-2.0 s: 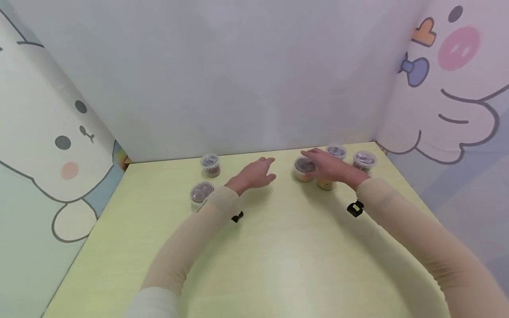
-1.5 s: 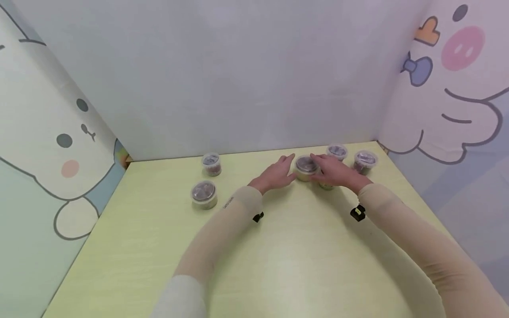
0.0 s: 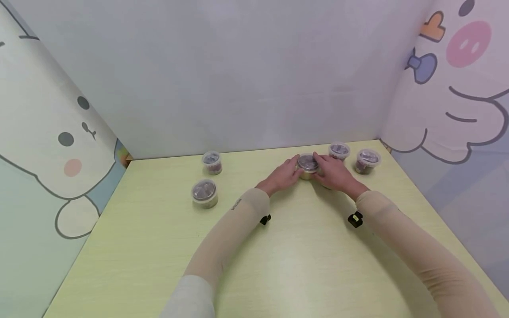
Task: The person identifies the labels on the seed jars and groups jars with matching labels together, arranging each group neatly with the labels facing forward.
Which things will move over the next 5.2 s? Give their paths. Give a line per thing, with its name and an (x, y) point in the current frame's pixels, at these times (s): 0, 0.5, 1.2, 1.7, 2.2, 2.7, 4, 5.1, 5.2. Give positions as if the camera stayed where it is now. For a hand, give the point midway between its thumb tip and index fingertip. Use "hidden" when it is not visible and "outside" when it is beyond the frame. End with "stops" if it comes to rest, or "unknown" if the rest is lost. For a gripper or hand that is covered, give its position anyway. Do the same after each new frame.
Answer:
wide seed jar with yellow label: (308, 166) (307, 166) (301, 161) (287, 158) (272, 160) (268, 163) (263, 165) stops
left hand: (303, 162) (301, 162) (296, 156) (282, 156) (267, 158) (260, 160) (255, 161) stops
right hand: (315, 164) (314, 165) (308, 159) (296, 156) (283, 158) (280, 165) (279, 164) stops

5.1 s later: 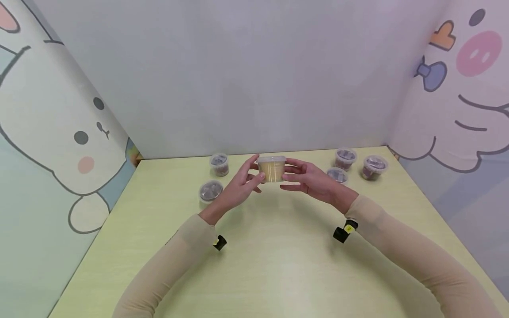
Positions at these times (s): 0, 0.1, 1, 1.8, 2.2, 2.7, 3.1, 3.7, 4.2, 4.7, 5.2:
wide seed jar with yellow label: (272, 169) (272, 170) (275, 173) (276, 174) (274, 174) (273, 175) (272, 177) (271, 178) (269, 178) (267, 179) (260, 178)
left hand: (263, 164) (263, 165) (268, 168) (269, 169) (265, 168) (263, 169) (262, 170) (262, 176) (261, 177) (258, 178) (251, 179)
right hand: (283, 169) (283, 169) (282, 172) (280, 173) (282, 171) (281, 172) (281, 172) (280, 173) (279, 174) (275, 175) (270, 174)

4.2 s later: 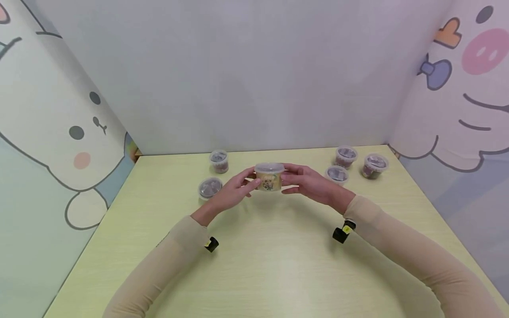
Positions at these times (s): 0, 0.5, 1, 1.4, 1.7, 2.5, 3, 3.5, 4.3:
wide seed jar with yellow label: (269, 177) (266, 178) (260, 177) (254, 177) (250, 182) (242, 187) (240, 190) stops
left hand: (261, 175) (257, 177) (251, 177) (245, 181) (242, 185) (234, 186) (232, 188) (230, 189) (228, 188)
right hand: (279, 172) (275, 174) (270, 172) (261, 174) (256, 180) (247, 185) (244, 189) stops

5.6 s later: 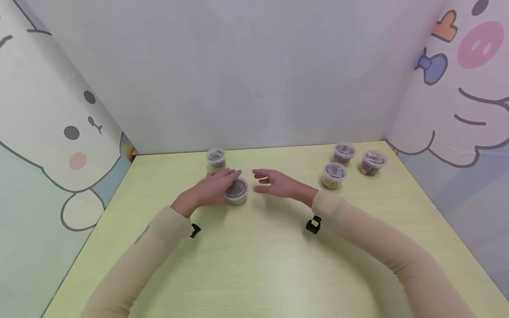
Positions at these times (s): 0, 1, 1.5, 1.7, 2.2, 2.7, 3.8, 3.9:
small seed jar with orange label: (334, 175) (334, 175) (334, 175) (334, 175) (334, 174) (334, 175) (318, 171) (312, 171)
left hand: (235, 187) (315, 180) (327, 171) (329, 170) (332, 170) (332, 170) (314, 159) (307, 160)
right hand: (253, 181) (333, 160) (343, 165) (344, 165) (345, 168) (346, 169) (329, 165) (323, 165)

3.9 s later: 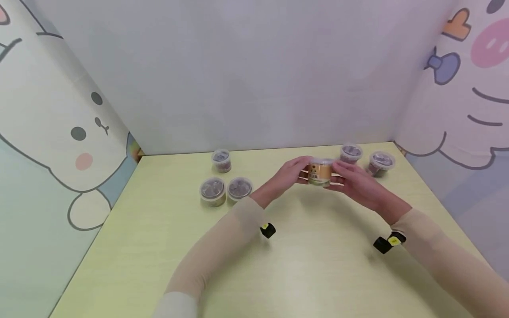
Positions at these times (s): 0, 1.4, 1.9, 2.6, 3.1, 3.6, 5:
small seed jar with orange label: (321, 172) (272, 176) stops
left hand: (315, 160) (265, 164) stops
right hand: (331, 166) (279, 169) (279, 173) (279, 174) (280, 174) (280, 175) (282, 168)

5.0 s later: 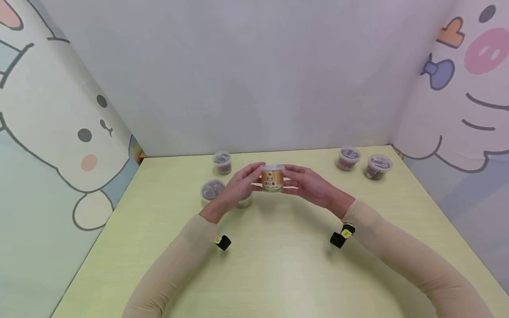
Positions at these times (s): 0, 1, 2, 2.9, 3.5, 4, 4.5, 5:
small seed jar with orange label: (272, 178) (272, 179) (271, 180) (270, 187) (270, 192) stops
left hand: (264, 167) (266, 170) (264, 173) (264, 187) (264, 191) stops
right hand: (282, 170) (281, 171) (279, 172) (274, 186) (274, 190) (271, 189) stops

